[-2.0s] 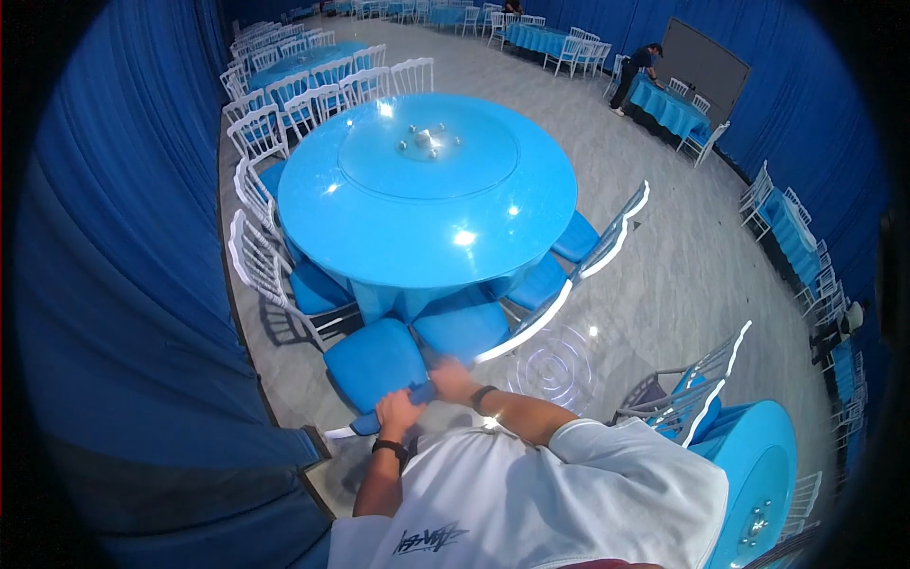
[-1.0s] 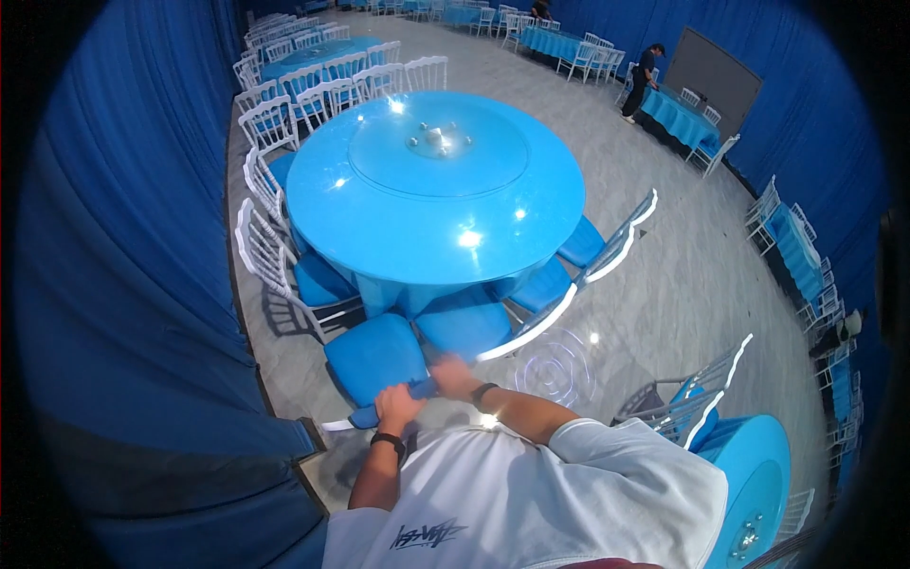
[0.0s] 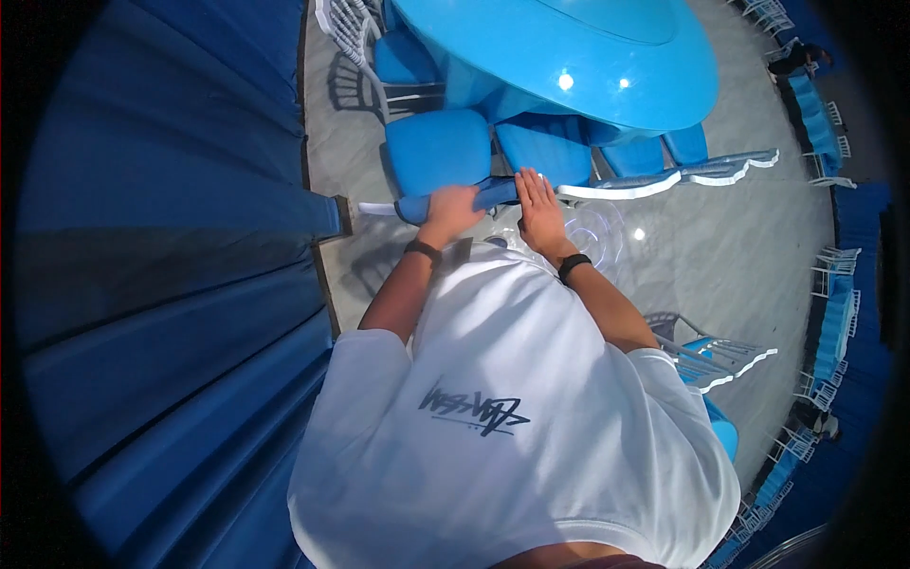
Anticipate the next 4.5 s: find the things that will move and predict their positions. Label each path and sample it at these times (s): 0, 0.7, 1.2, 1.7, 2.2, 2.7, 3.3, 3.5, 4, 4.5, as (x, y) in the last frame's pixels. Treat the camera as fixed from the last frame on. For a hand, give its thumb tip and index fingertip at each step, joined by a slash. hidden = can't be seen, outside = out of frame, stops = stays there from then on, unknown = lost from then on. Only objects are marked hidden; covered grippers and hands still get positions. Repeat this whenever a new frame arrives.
blue cleaning cloth: (483, 195) (482, 201) (479, 201) (462, 191) (479, 194) (468, 189) (417, 200) stops
left hand: (481, 216)/(475, 196) (458, 215)/(459, 184) (448, 220)/(445, 199) (408, 199)/(425, 180) (457, 203)/(465, 165) (439, 190)/(442, 165) (385, 204)/(396, 180) (383, 203)/(395, 181) (385, 210)/(400, 192) (381, 206)/(397, 192)
right hand: (526, 217)/(521, 175) (537, 207)/(538, 167) (528, 215)/(525, 175) (498, 215)/(506, 180) (488, 233)/(488, 199) (471, 243)/(473, 215) (444, 229)/(447, 193) stops

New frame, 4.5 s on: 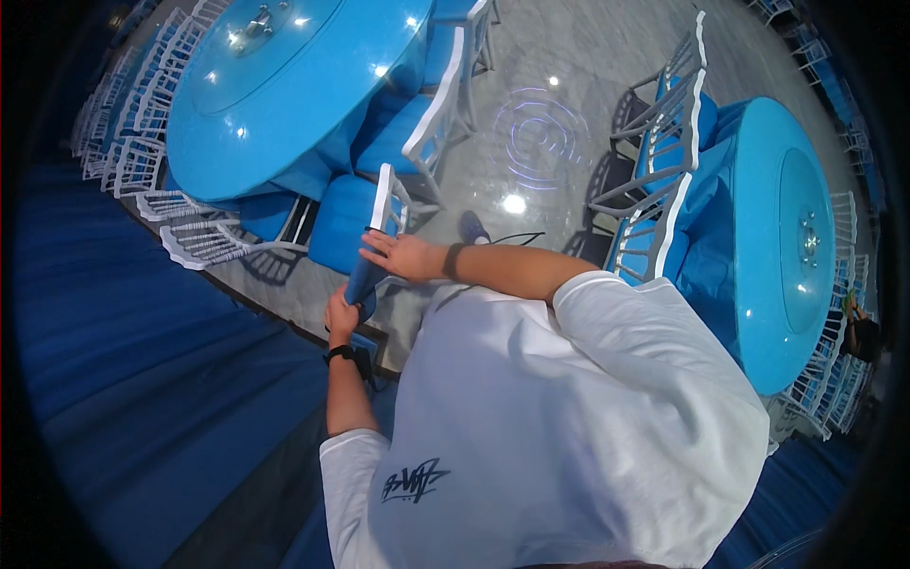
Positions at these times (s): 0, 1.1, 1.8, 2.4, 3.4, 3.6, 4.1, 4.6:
blue cleaning cloth: (363, 277) (367, 295) (371, 294) (367, 286) (384, 245) (382, 243) (391, 228) hidden
left hand: (354, 305)/(351, 286) (365, 306)/(363, 295) (370, 305)/(363, 293) (367, 300)/(355, 290) (387, 258)/(382, 253) (388, 259)/(381, 249) (394, 242)/(386, 229) (408, 208)/(390, 204)
right hand: (398, 267)/(362, 250) (380, 276)/(369, 272) (383, 275)/(373, 271) (395, 263)/(366, 268) (396, 231)/(375, 238) (391, 230)/(375, 237) (409, 208)/(380, 218) (427, 182)/(400, 179)

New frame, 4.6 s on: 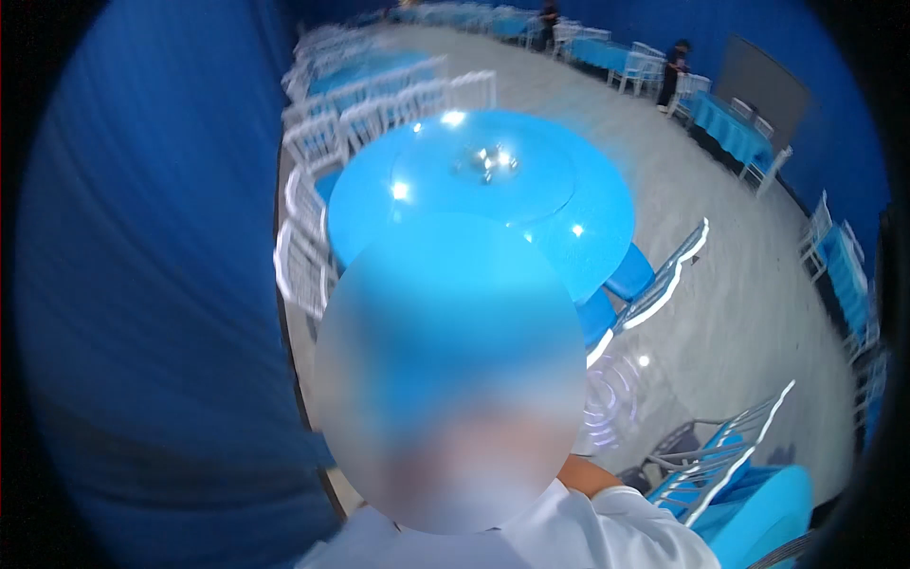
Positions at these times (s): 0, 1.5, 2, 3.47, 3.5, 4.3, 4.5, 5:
blue cleaning cloth: hidden (541, 399) (590, 391) (525, 400) (525, 400) (533, 398) (537, 397) (547, 393)
left hand: (462, 428)/(453, 414) (522, 416)/(514, 407) (581, 390)/(571, 372) (517, 418)/(505, 395) (524, 429)/(512, 401) (529, 413)/(523, 403) (533, 417)/(522, 409) (552, 402)/(538, 399)
right hand: (491, 421)/(475, 403) (564, 389)/(556, 377) (606, 388)/(599, 384) (541, 402)/(533, 378) (543, 413)/(533, 389) (543, 407)/(538, 389) (547, 401)/(543, 386) (559, 385)/(555, 381)

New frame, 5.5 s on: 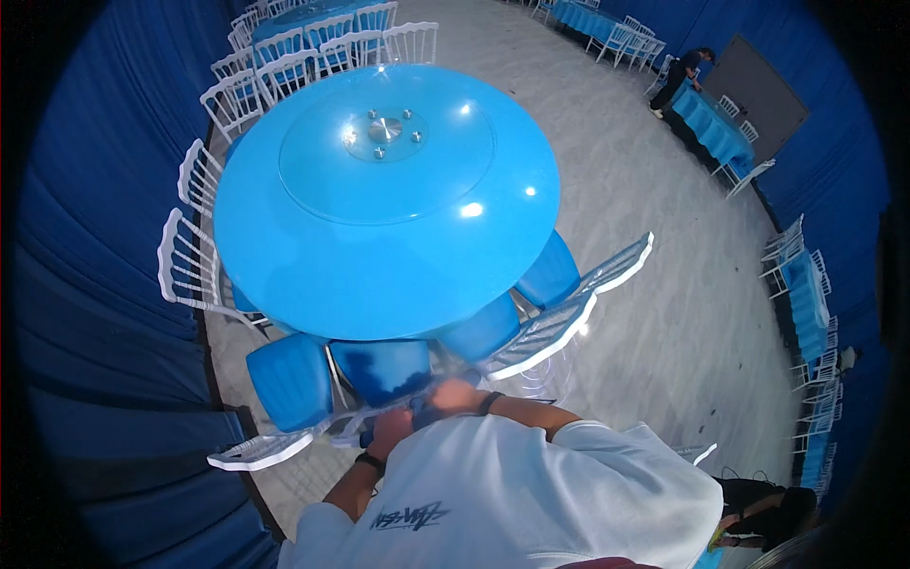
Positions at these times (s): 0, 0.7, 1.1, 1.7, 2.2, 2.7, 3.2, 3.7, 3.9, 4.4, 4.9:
blue cleaning cloth: (422, 413) (416, 415) (420, 411) (421, 403) (424, 403) (423, 404) (421, 404) (405, 411) (392, 419) (378, 424) (390, 424)
left hand: (416, 420)/(409, 418) (414, 422)/(407, 422) (418, 419)/(413, 419) (422, 412)/(412, 411) (412, 418)/(411, 403) (405, 420)/(400, 402) (403, 419)/(404, 399) (382, 425)/(390, 405) (374, 438)/(377, 416) (354, 434)/(357, 419) (363, 438)/(368, 415)
right hand: (438, 406)/(434, 401) (433, 414)/(436, 410) (429, 409)/(433, 405) (430, 414)/(430, 397) (430, 409)/(424, 391) (434, 407)/(423, 390) (436, 420)/(425, 398) (419, 428)/(413, 403) (400, 438)/(396, 413) (393, 431)/(383, 413) (421, 428)/(407, 413)

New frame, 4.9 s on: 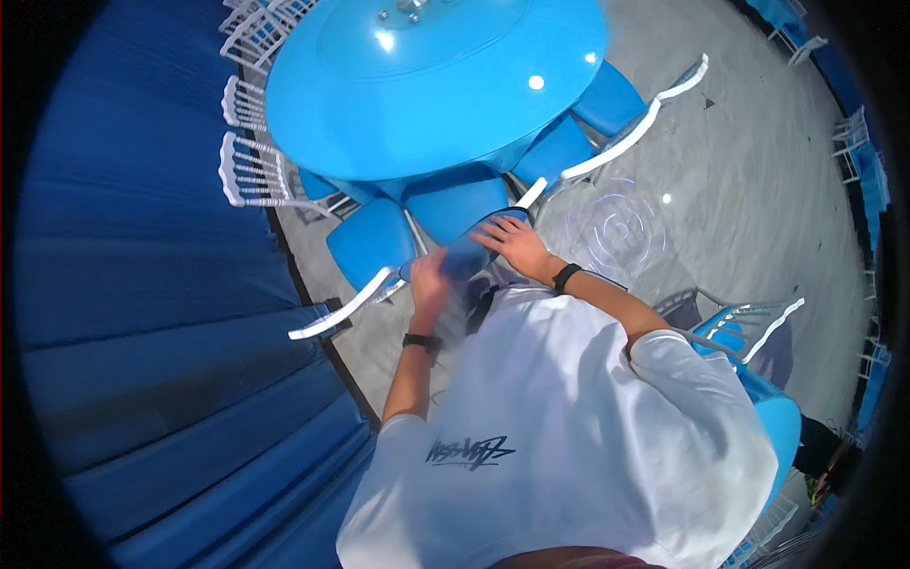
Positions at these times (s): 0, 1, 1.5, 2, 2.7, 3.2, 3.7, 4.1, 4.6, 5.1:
blue cleaning cloth: (466, 252) (582, 211) (597, 160) (586, 172) (607, 159) (613, 160) (612, 159) (611, 161) (614, 157) (618, 157)
left hand: (441, 275)/(444, 248) (565, 225)/(559, 197) (571, 174)/(569, 160) (574, 206)/(559, 172) (608, 173)/(596, 169) (614, 175)/(601, 171) (617, 174)/(602, 171) (614, 181)/(598, 172) (615, 180)/(599, 173) (625, 173)/(606, 168)
right hand: (498, 250)/(482, 233) (609, 216)/(613, 206) (635, 147)/(625, 126) (606, 185)/(584, 167) (624, 159)/(612, 147) (632, 151)/(625, 146) (633, 151)/(624, 146) (634, 155)/(624, 146) stops

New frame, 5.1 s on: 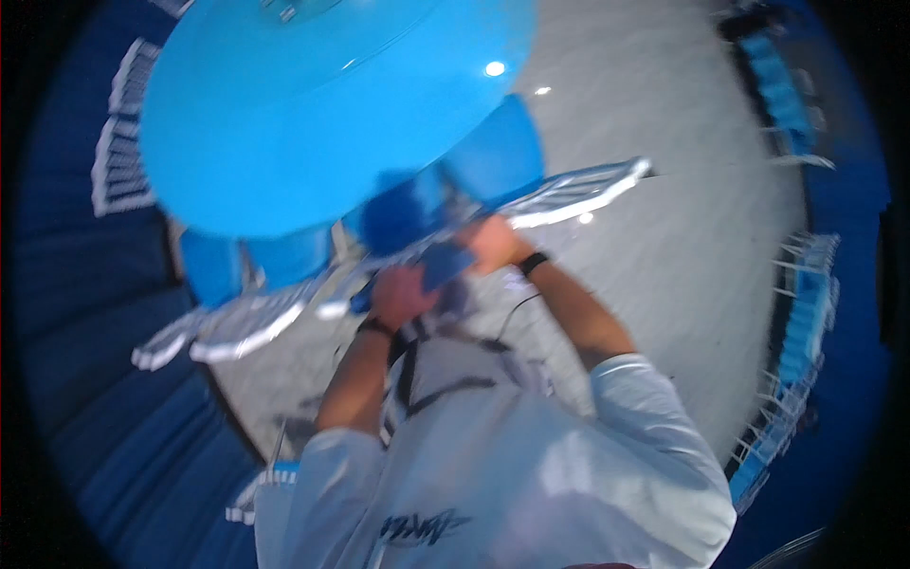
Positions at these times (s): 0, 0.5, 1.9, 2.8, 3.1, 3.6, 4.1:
blue cleaning cloth: (442, 263) (447, 256) (334, 323) (538, 309) (550, 296) (545, 268) (549, 271)
left hand: (437, 290)/(421, 274) (440, 287)/(423, 274) (314, 336)/(316, 309) (535, 292)/(539, 278) (563, 299)/(566, 268) (542, 298)/(566, 246) (504, 256)/(513, 247)
right hand: (469, 268)/(465, 242) (478, 260)/(468, 229) (347, 317)/(329, 300) (560, 326)/(581, 303) (551, 314)/(574, 278) (558, 284)/(564, 261) (571, 292)/(574, 250)

